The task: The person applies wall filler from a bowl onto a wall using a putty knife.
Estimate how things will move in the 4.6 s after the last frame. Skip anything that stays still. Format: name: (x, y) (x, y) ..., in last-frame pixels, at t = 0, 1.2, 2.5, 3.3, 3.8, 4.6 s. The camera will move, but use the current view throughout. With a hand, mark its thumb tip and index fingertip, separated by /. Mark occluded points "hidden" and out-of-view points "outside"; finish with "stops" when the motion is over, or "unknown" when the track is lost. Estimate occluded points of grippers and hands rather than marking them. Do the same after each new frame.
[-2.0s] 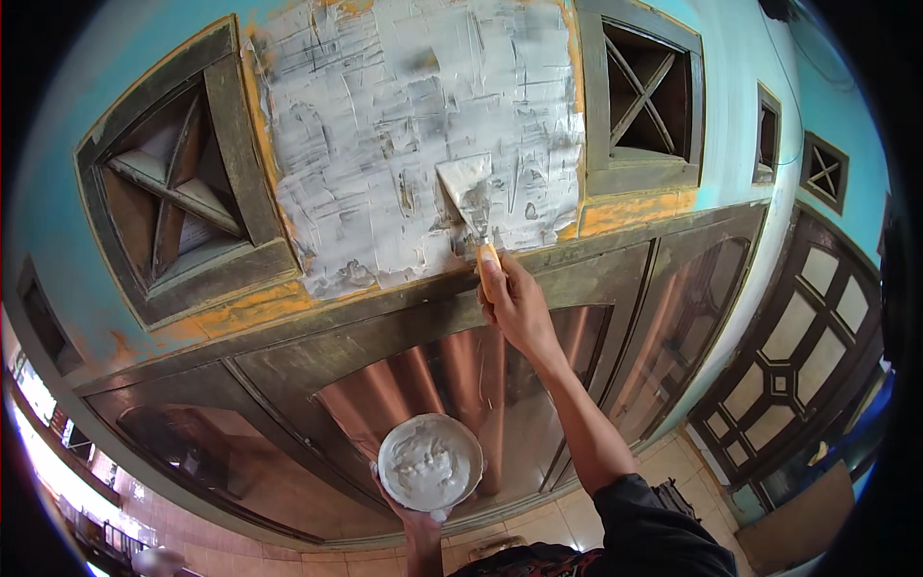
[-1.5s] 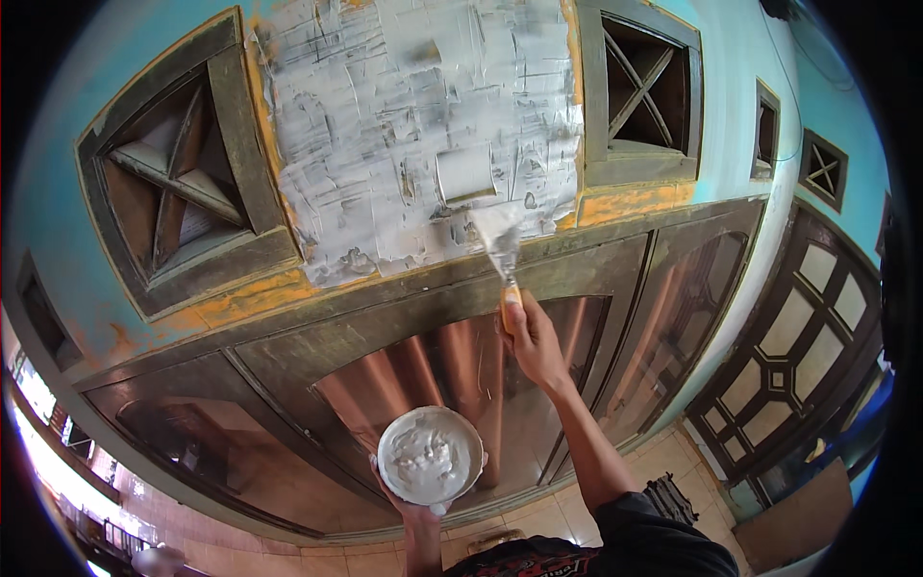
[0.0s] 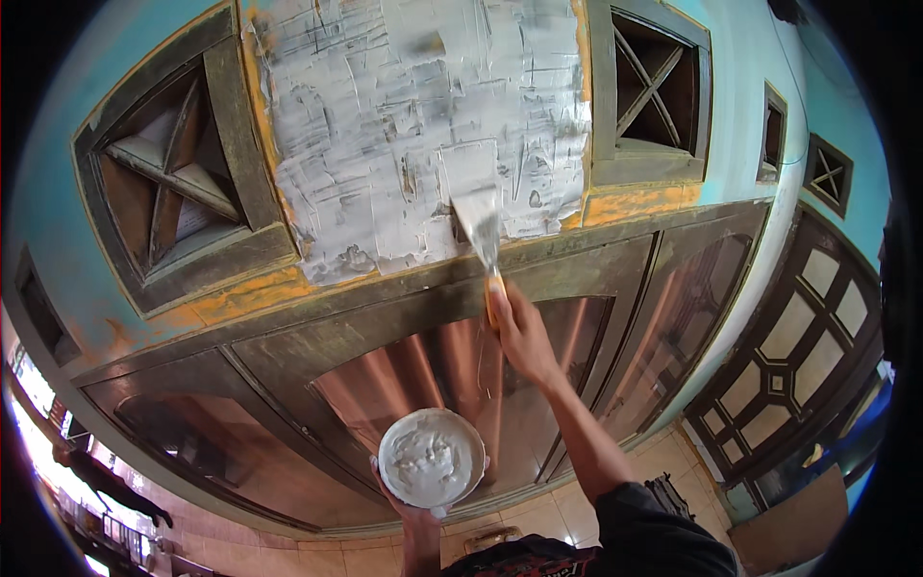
round bowl of white filler: (431, 459) (430, 448) (425, 461) (402, 472) (400, 470) (393, 473)
putty knife with yellow handle: (489, 260) (485, 250) (508, 295) (448, 290) (479, 181) (297, 51)
left hand: (370, 465)/(402, 436) (383, 466)/(401, 430) (364, 472)/(392, 442) (348, 492)/(371, 457) (376, 515)/(373, 469) (337, 484)/(357, 456)
right hand: (497, 289)/(490, 304) (489, 287)/(481, 304) (525, 330)/(496, 327) (456, 323)/(452, 319) (503, 235)/(480, 244) (309, 86)/(320, 120)

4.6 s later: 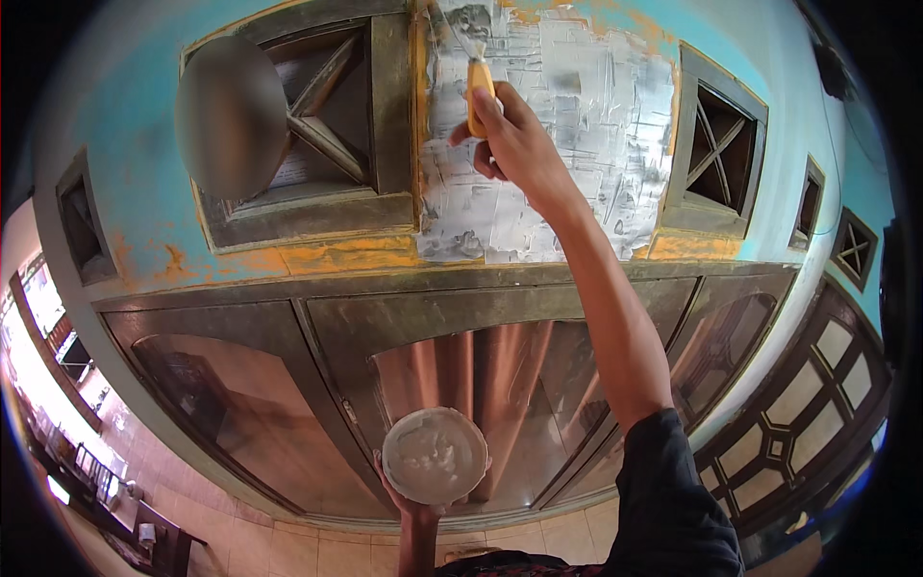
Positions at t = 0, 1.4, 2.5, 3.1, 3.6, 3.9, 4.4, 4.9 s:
round bowl of white filler: (434, 457) (438, 460) (471, 457) (491, 457) (479, 452) (483, 451) (476, 453) (486, 472)
putty knife with yellow handle: (473, 52) (544, 257) (553, 411) (519, 448) (552, 425) (516, 455) (539, 450) (543, 442)
left hand: (376, 460)/(400, 436) (371, 469)/(398, 438) (406, 455)/(440, 430) (432, 449)/(474, 428) (419, 447)/(460, 425) (426, 450)/(466, 427) (414, 454)/(453, 429) (422, 463)/(467, 441)
right hand: (482, 85)/(474, 115) (561, 274)/(530, 295) (573, 412)/(579, 399) (535, 450)/(535, 438) (570, 425)/(570, 413) (531, 462)/(532, 445) (550, 469)/(551, 448) (555, 444)/(562, 432)

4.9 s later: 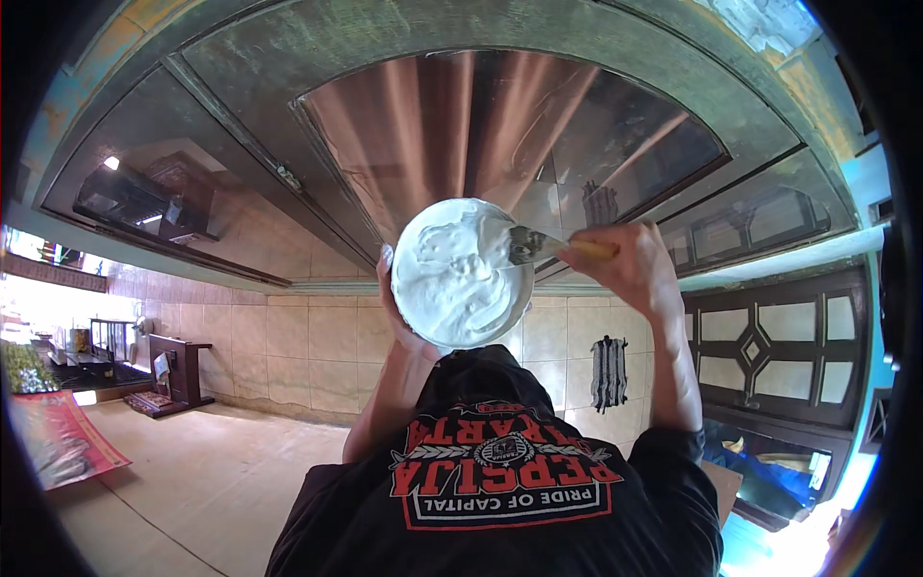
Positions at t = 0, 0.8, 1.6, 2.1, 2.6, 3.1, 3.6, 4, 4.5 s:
round bowl of white filler: (461, 274) (463, 259) (462, 262) (454, 258) (449, 251) (453, 248) (450, 251) (450, 251) hidden
putty knife with yellow handle: (548, 247) (488, 271) (540, 214) (506, 272) (516, 246) (504, 263) (510, 273) (540, 296) (523, 287)
left hand: (373, 254)/(439, 223) (379, 254)/(436, 218) (378, 257)/(422, 224) (368, 258)/(419, 222) stops
right hand: (565, 257)/(577, 240) (522, 275)/(525, 242) (563, 217)/(575, 202) (517, 284)/(523, 269) (548, 283)/(554, 243) (533, 293)/(528, 261) (533, 307)/(525, 274) (577, 304)/(564, 280) (550, 298)/(541, 271)

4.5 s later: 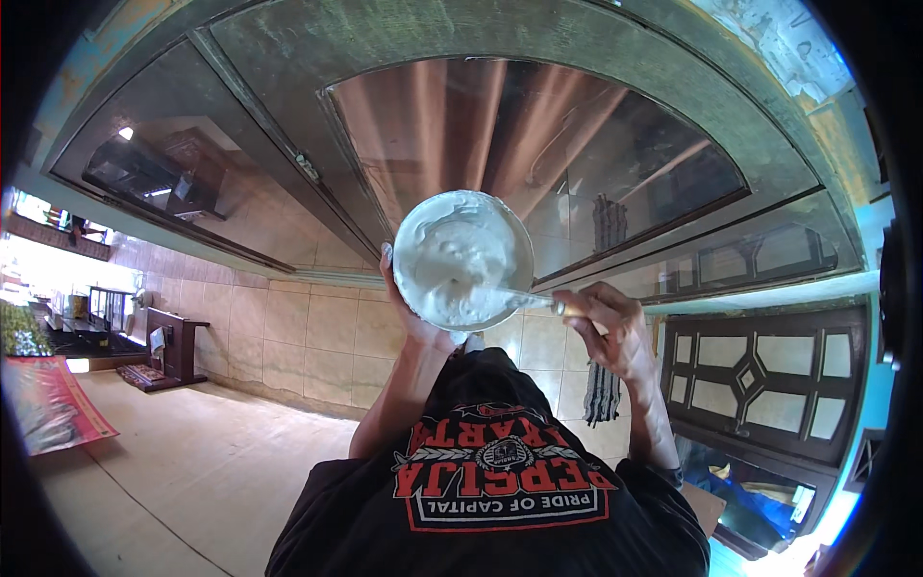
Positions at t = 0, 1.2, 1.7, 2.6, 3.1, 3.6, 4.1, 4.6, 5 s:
round bowl of white filler: hidden (464, 259) (458, 259) (472, 257) (482, 258) stops
putty knife with yellow handle: (537, 301) (512, 281) (559, 249) (532, 275) (550, 268) (552, 284) (529, 291) (574, 266) (534, 259)
right hand: (562, 315)/(557, 288) (544, 304)/(536, 279) (581, 277)/(582, 248) (555, 306)/(554, 271) (573, 300)/(569, 268) (571, 295)/(568, 276) (558, 318)/(554, 291) (599, 281)/(600, 263) (558, 282)/(546, 257)

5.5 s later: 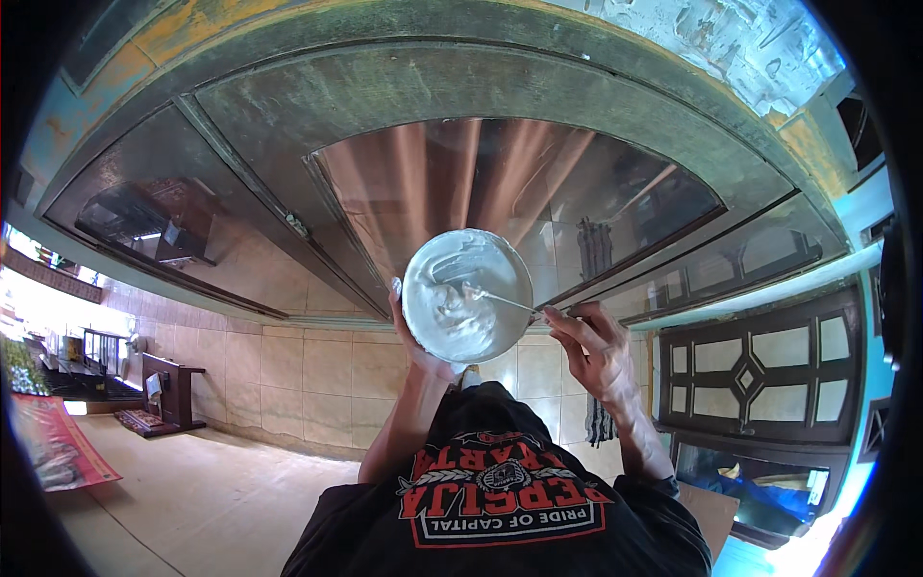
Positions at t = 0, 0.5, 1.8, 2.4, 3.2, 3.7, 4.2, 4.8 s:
putty knife with yellow handle: (525, 307) (549, 302) (514, 316) (508, 336) (530, 292) (524, 321) (555, 283) (511, 319)
left hand: (388, 288)/(438, 261) (386, 287)/(438, 260) (385, 295)/(435, 263) (387, 295)/(428, 265) (378, 303)/(424, 267) (394, 296)/(443, 267) stops
right hand: (553, 335)/(547, 310) (572, 331)/(570, 303) (536, 347)/(532, 324) (528, 350)/(525, 334) (555, 332)/(552, 305) (538, 341)/(536, 318) (570, 319)/(572, 295) (535, 351)/(534, 322)

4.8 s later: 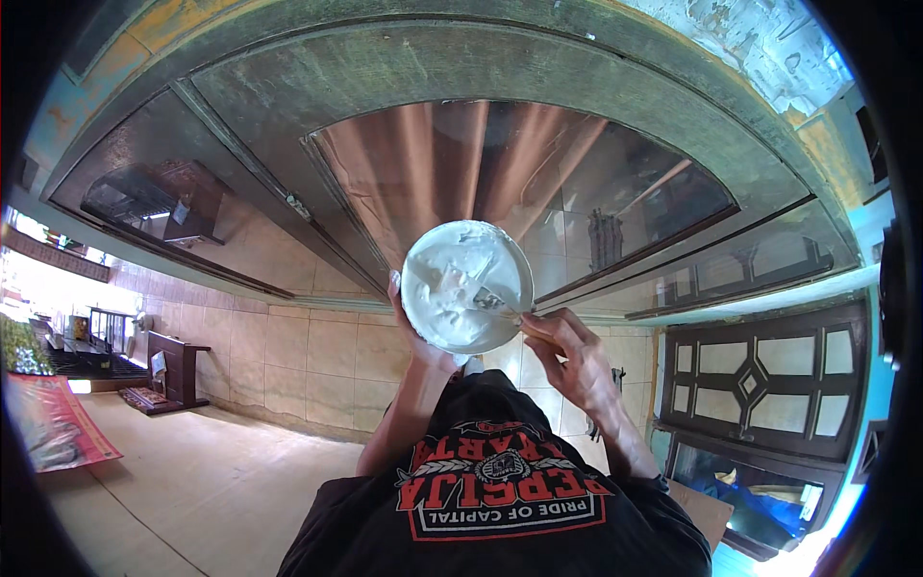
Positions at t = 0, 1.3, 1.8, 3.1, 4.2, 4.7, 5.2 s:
round bowl of white filler: (467, 287) (476, 298) (470, 295) (467, 285) (459, 273) (452, 260) (448, 263)
putty knife with yellow handle: (508, 309) (560, 270) (525, 322) (570, 299) (545, 271) (516, 277) (520, 278)
left hand: (386, 282)/(438, 252) (392, 282)/(448, 254) (390, 286)/(442, 258) (377, 281)/(433, 246) (376, 267)/(430, 233) (372, 254)/(422, 221) (372, 261)/(418, 227)
right hand: (531, 342)/(531, 313) (578, 303)/(579, 278) (544, 337)/(543, 318) (588, 328)/(589, 308) (554, 312)/(568, 287) (539, 324)/(553, 291) (534, 327)/(542, 300)

